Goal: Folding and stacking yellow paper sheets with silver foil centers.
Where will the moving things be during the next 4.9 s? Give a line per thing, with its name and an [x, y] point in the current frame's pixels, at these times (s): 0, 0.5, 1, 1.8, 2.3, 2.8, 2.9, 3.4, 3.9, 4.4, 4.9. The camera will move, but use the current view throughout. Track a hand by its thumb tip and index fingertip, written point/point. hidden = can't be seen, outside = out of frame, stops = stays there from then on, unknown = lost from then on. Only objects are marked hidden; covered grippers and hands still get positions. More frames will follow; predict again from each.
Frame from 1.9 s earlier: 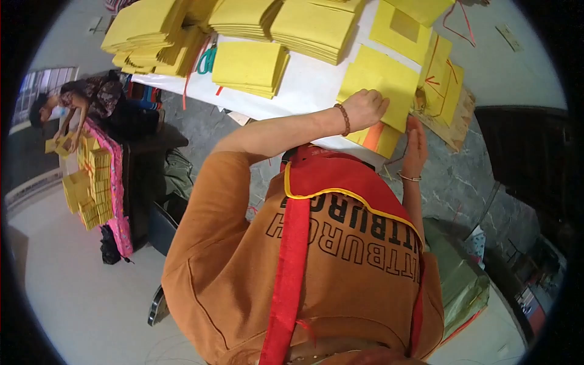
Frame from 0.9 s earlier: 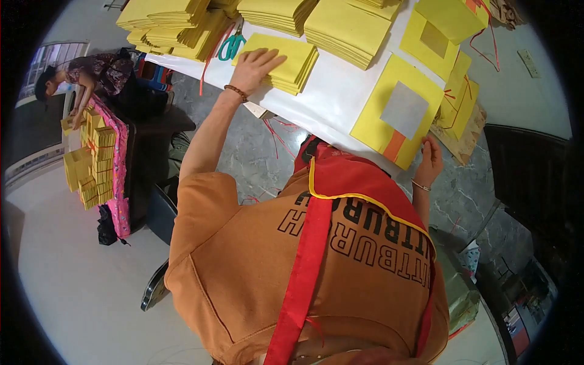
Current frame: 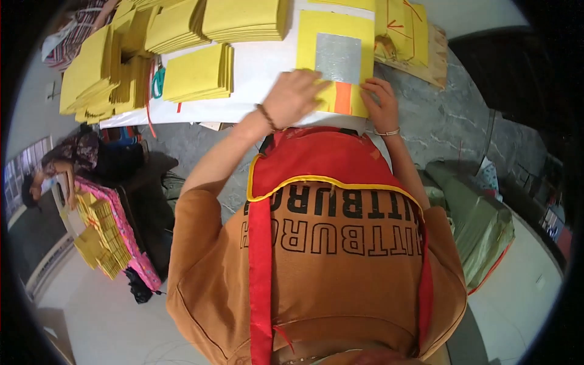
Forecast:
yellow foil-centered paper sheet: [335, 62] [334, 58] [334, 58] [334, 81] [332, 82] [328, 73] [328, 73] [331, 71] [330, 72] [331, 69] [205, 65]
left hand: [316, 104]/[331, 82] [338, 99]/[339, 96] [334, 96]/[335, 96] [304, 96]/[317, 68] [295, 104]/[310, 97] [300, 75]/[301, 71] [300, 74]/[300, 71] [310, 68]/[308, 48] unknown
right hand: [364, 93]/[365, 85] [369, 89]/[363, 87] [374, 88]/[365, 87] [359, 92]/[362, 85] [362, 115]/[357, 104] [357, 87]/[362, 69] [356, 86]/[362, 68] [355, 84]/[359, 70] [347, 103]/[356, 78] [370, 95]/[365, 78] [400, 83]/[391, 71]

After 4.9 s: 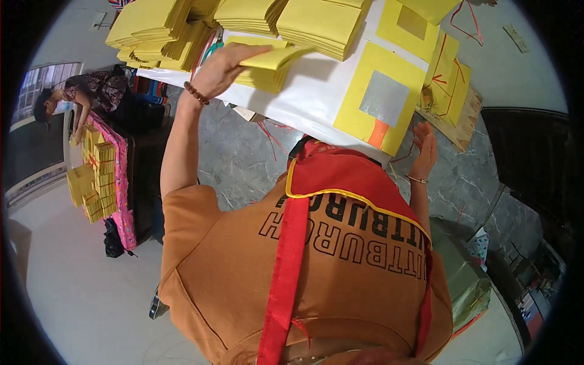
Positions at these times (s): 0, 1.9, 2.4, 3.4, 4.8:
yellow foil-centered paper sheet: [271, 57] [247, 55] stops
yellow foil-centered paper sheet: [381, 97] [382, 95] [377, 116] [378, 101] [381, 99]
left hand: [248, 63]/[269, 47] [368, 123]/[366, 122] [345, 118]/[363, 99] [350, 95]/[340, 100] [369, 121]/[388, 109]
right hand: [430, 135]/[425, 122] [403, 129]/[395, 127] [391, 131]/[394, 123] [396, 126]/[407, 114] [393, 144]/[395, 126]

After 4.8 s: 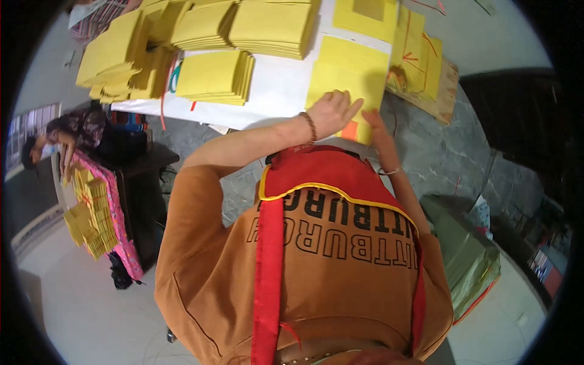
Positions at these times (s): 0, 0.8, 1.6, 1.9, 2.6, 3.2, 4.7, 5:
yellow foil-centered paper sheet: [347, 89] [213, 74] [208, 71] stops
yellow foil-centered paper sheet: hidden [347, 89] [347, 89] [348, 90] [348, 88] [347, 87] [341, 106] [343, 95]
left hand: [340, 114]/[357, 98] [205, 85]/[220, 67] [276, 107]/[296, 85] [325, 131]/[336, 118] [328, 116]/[327, 116] [326, 114]/[326, 115] [307, 124]/[319, 114] [317, 94]/[310, 98]
right hand: [369, 133]/[368, 114] [389, 112]/[386, 103] [367, 121]/[370, 113] [369, 120]/[369, 115] [382, 116]/[370, 115] [390, 119]/[371, 115] [363, 138]/[362, 127] [367, 113]/[376, 99]

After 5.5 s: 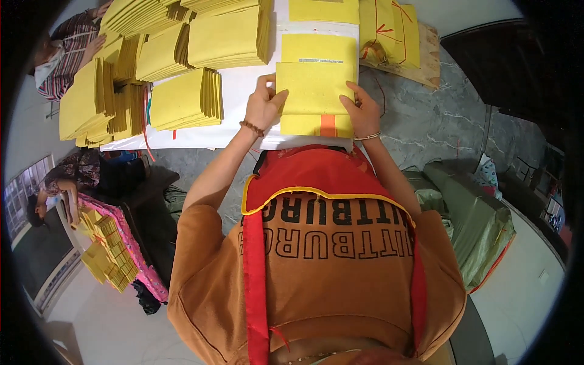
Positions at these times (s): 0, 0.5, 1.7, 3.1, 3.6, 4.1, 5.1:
yellow foil-centered paper sheet: [314, 89] [313, 89] [256, 100] [185, 98] [180, 98] stops
left hand: [286, 92]/[282, 85] [323, 130]/[333, 101] [253, 112]/[266, 92] [194, 116]/[196, 87] [187, 116]/[191, 85] [318, 138]/[323, 113] [314, 113]/[315, 112]
right hand: [340, 99]/[346, 84] [341, 99]/[346, 85] [363, 111]/[362, 89] [345, 114]/[344, 95] [341, 111]/[341, 93] [348, 110]/[343, 97] [364, 99]/[350, 90]

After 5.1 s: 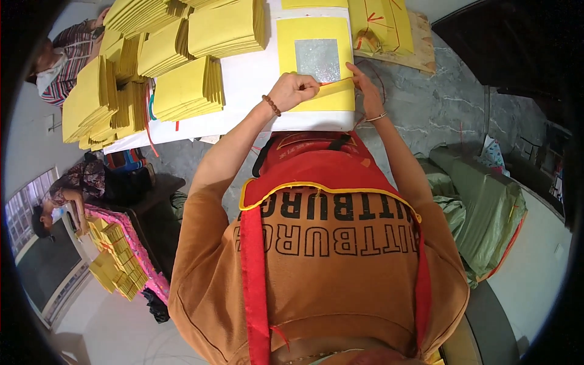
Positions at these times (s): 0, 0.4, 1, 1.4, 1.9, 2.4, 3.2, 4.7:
yellow foil-centered paper sheet: [315, 60] [315, 59] [315, 58] [315, 63] [318, 74] [313, 72] [313, 74] [183, 87]
left hand: [314, 90]/[315, 91] [316, 87]/[317, 90] [316, 96]/[319, 88] [286, 88]/[301, 71] [288, 83]/[286, 84] [288, 73]/[282, 77] [325, 102]/[325, 74] [192, 103]/[186, 83]
right hand: [362, 75]/[347, 70] [342, 96]/[344, 81] [344, 94]/[341, 83] [349, 88]/[346, 80] [344, 99]/[343, 90] [341, 83]/[353, 66] [328, 95]/[333, 71] [268, 99]/[263, 90]

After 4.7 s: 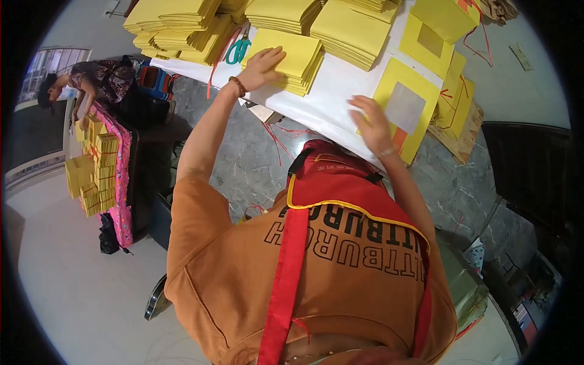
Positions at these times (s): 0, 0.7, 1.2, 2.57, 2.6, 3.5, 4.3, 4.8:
stack of folded yellow papers: [285, 64] [284, 61] [290, 70] [314, 69] [316, 68] [365, 92] [374, 102] [362, 100]
left hand: [275, 72]/[282, 51] [268, 50]/[267, 59] [268, 73]/[268, 53] [310, 103]/[290, 60] [312, 106]/[293, 61] [345, 93]/[339, 64] [364, 98]/[354, 74] [356, 98]/[345, 66]
right hand: [352, 114]/[352, 104] [304, 59]/[310, 58] [317, 75]/[330, 56] [324, 103]/[328, 69] [323, 102]/[323, 73] [371, 77]/[346, 74] [389, 84]/[355, 71] [383, 87]/[350, 77]

